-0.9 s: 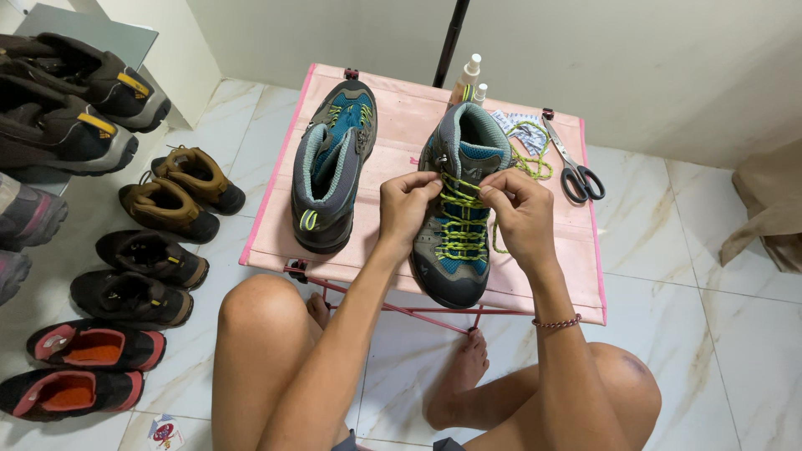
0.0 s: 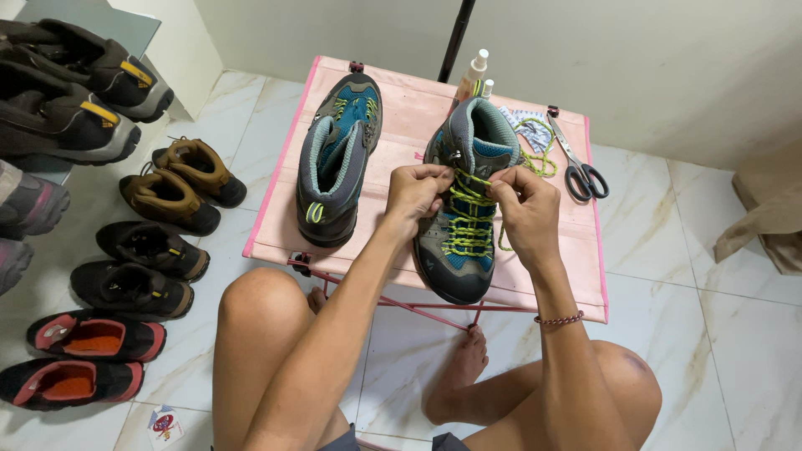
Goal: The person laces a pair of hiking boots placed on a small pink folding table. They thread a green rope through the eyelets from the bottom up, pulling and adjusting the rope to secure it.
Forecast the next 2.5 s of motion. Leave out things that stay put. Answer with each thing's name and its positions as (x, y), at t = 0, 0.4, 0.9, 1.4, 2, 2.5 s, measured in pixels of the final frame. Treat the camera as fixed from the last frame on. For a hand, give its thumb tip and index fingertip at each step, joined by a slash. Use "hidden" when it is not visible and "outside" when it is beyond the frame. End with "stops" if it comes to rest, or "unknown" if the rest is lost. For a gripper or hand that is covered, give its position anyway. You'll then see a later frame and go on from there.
green rope shoelace: (471, 197) (470, 195) (475, 192) (475, 188) (473, 191) (497, 186)
right hand: (495, 183)/(493, 196) (490, 195)/(491, 210) (498, 188)/(496, 202) (490, 183)/(492, 187) (492, 186)/(493, 193) (528, 186)/(528, 185)

